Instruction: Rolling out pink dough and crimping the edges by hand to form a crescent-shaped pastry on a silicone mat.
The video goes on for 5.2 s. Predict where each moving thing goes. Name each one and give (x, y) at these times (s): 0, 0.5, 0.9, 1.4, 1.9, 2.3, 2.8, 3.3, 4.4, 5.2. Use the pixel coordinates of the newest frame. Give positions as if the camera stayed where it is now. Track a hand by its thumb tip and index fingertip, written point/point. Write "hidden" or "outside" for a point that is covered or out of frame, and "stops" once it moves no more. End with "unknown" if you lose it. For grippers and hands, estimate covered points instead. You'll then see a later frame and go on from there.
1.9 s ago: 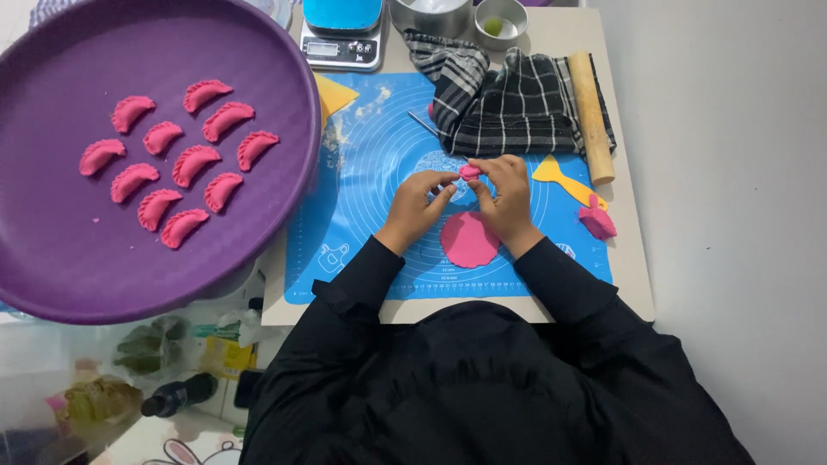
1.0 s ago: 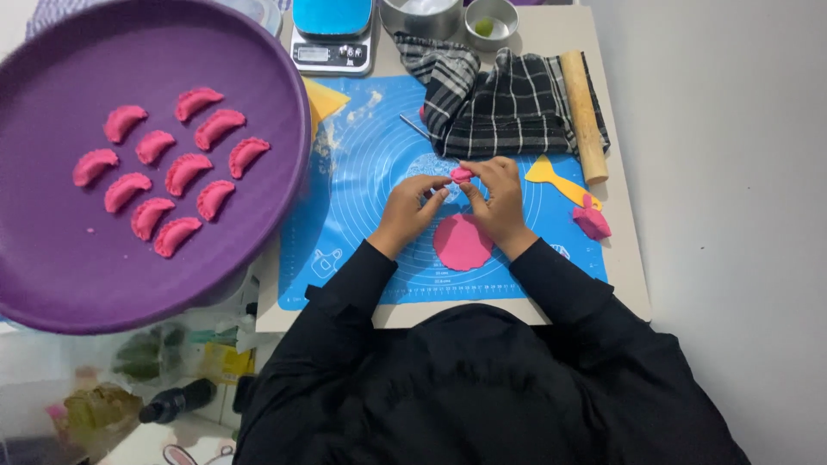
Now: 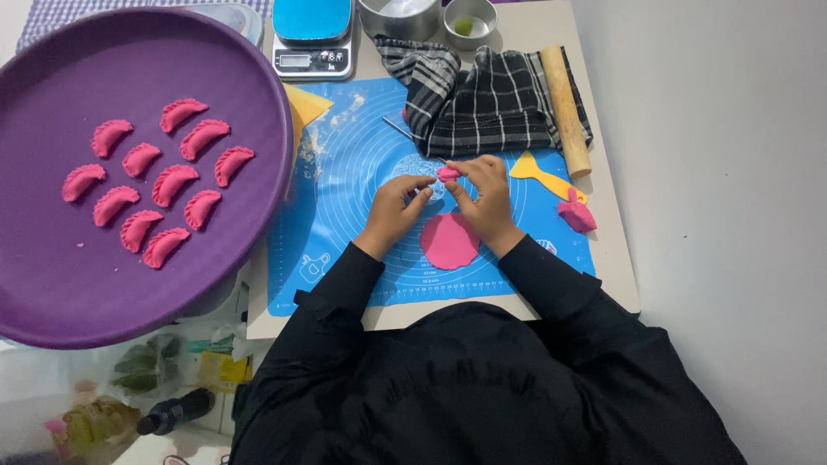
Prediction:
small pink dough lump: (447, 173) (450, 173) (452, 171) (454, 168) (456, 167) (456, 168) (454, 169) (456, 167) (445, 180) (441, 196)
right hand: (444, 181)/(447, 162) (451, 180)/(449, 160) (451, 178)/(451, 159) (454, 176)/(455, 157) (456, 175)/(456, 156) (457, 173)/(456, 157) (451, 175)/(453, 157) (455, 173)/(455, 156) (446, 180)/(441, 172) (441, 196)/(438, 190)

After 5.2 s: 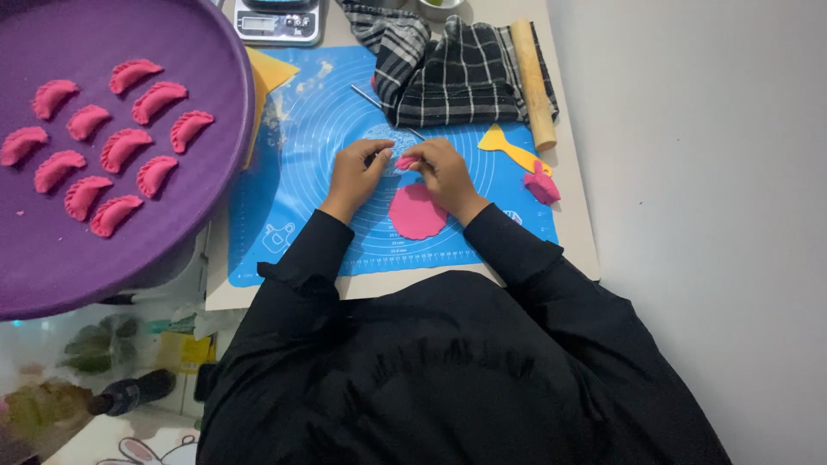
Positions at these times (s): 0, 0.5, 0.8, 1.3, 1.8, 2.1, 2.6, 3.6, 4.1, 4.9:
small pink dough lump: (406, 163) (406, 160) (404, 165) (393, 164) (397, 165) (410, 171) (407, 177) (416, 174) (402, 165) (373, 144)
left hand: (389, 149)/(394, 142) (404, 159)/(411, 146) (406, 164)/(420, 149) (402, 161)/(408, 165) (406, 162)/(413, 176) (409, 177)/(422, 161) (413, 180)/(424, 180) (408, 168)/(433, 175) (405, 164)/(416, 173) (369, 133)/(382, 141)
right hand: (406, 163)/(403, 156) (408, 161)/(404, 160) (403, 170)/(399, 160) (397, 171)/(390, 148) (394, 172)/(393, 152) (404, 172)/(401, 158) (409, 182)/(396, 161) (409, 177)/(402, 164) (413, 176)/(399, 141) (425, 169)/(430, 156)

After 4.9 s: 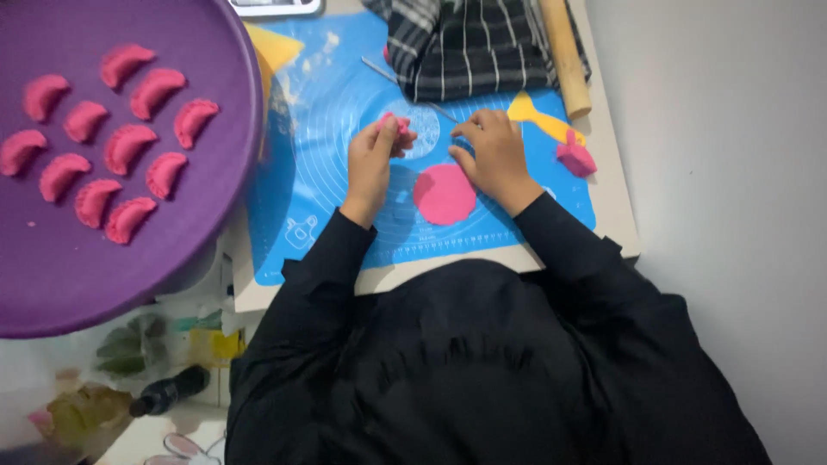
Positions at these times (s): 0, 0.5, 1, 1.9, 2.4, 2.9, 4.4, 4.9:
small pink dough lump: (398, 128) (343, 115) (353, 118) (436, 153) (444, 161) (438, 169) (445, 181) (439, 169)
left hand: (393, 116)/(406, 123) (321, 103)/(347, 105) (337, 104)/(360, 108) (429, 146)/(449, 149) (439, 157)/(457, 151) (441, 166)/(454, 160) (452, 186)/(457, 181) (451, 172)/(449, 181)
right hand: (450, 148)/(455, 134) (406, 233)/(391, 164) (425, 208)/(428, 144) (426, 163)/(425, 135) (437, 165)/(435, 153) (432, 180)/(423, 151) (443, 195)/(421, 159) (438, 191)/(425, 145)

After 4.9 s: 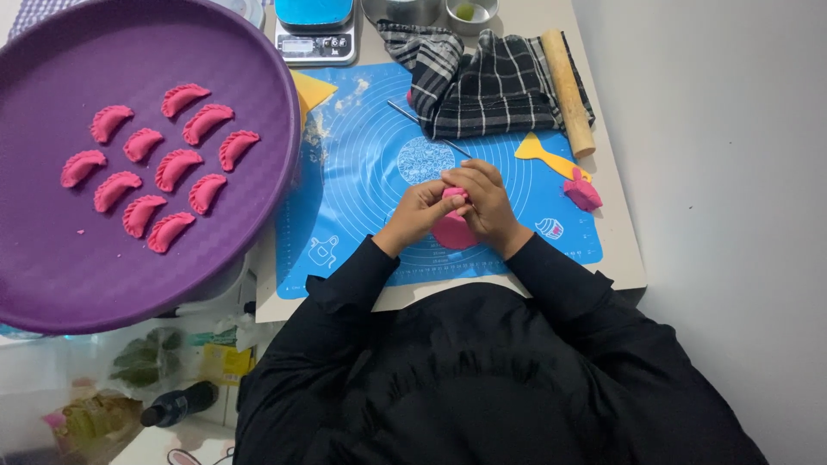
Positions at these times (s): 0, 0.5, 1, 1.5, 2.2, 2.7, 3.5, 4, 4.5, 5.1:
small pink dough lump: (454, 195) (454, 192) (464, 190) (457, 191) (456, 189) (461, 189) (458, 185) (468, 184) (471, 193) (453, 201)
left hand: (465, 197)/(463, 205) (467, 190)/(466, 199) (460, 189)/(464, 191) (456, 189)/(465, 189) (456, 186)/(465, 184) (464, 198)/(464, 180) (452, 188)/(463, 187) (458, 200)/(475, 181) (458, 199)/(469, 201) (463, 203)/(458, 211)
right hand: (453, 215)/(442, 174) (451, 204)/(443, 179) (455, 199)/(453, 187) (453, 202)/(445, 180) (446, 196)/(448, 177) (457, 194)/(451, 180) (446, 195)/(445, 168) (460, 195)/(454, 170) (463, 197)/(458, 188) (438, 203)/(442, 171)

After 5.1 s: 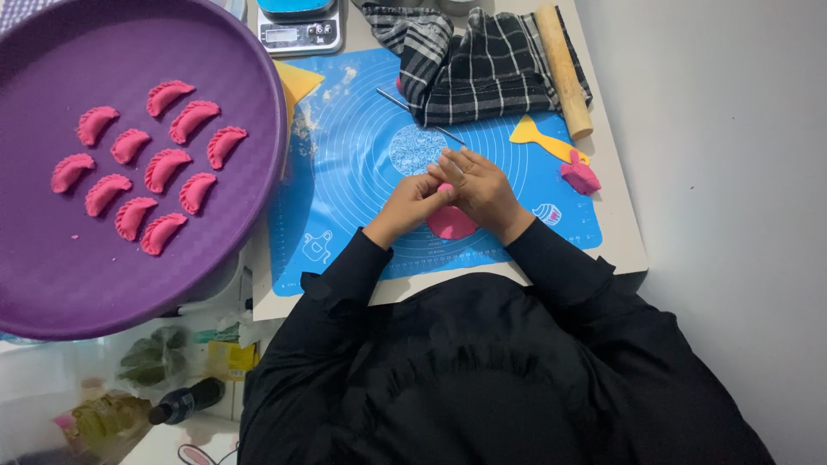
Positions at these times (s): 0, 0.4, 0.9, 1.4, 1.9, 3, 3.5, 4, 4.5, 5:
small pink dough lump: (446, 190) (447, 187) (448, 183) (454, 188) (441, 178) (507, 164) (499, 168) (471, 193) (458, 209) (457, 208)
left hand: (456, 192)/(451, 201) (448, 187)/(451, 198) (459, 187)/(458, 193) (462, 191)/(467, 178) (451, 177)/(452, 187) (489, 257)/(495, 211) (467, 236)/(465, 199) (392, 246)/(386, 208) (439, 237)/(421, 193) (456, 222)/(453, 204)
right hand: (431, 193)/(433, 160) (429, 196)/(428, 168) (438, 190)/(437, 169) (444, 195)/(443, 179) (440, 189)/(440, 167) (505, 169)/(503, 162) (500, 169)/(494, 164) (462, 197)/(465, 187) (450, 213)/(453, 204) (459, 211)/(458, 199)

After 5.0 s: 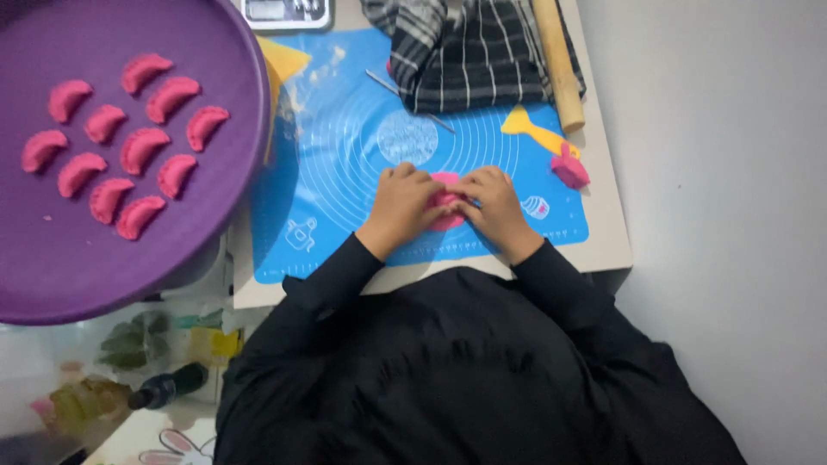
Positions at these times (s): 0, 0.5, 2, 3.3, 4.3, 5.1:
flat pink dough wrapper: (446, 203) (446, 203) (444, 199) (441, 189) stops
left hand: (444, 214)/(443, 195) (440, 210)/(445, 194) (432, 228)/(453, 201) (444, 206)/(445, 206) (434, 183)/(430, 172) (426, 179)/(425, 175)
right hand: (448, 202)/(448, 190) (446, 204)/(449, 196) (449, 224)/(458, 213) (444, 217)/(451, 201) (450, 177)/(450, 169) (449, 174)/(448, 171)

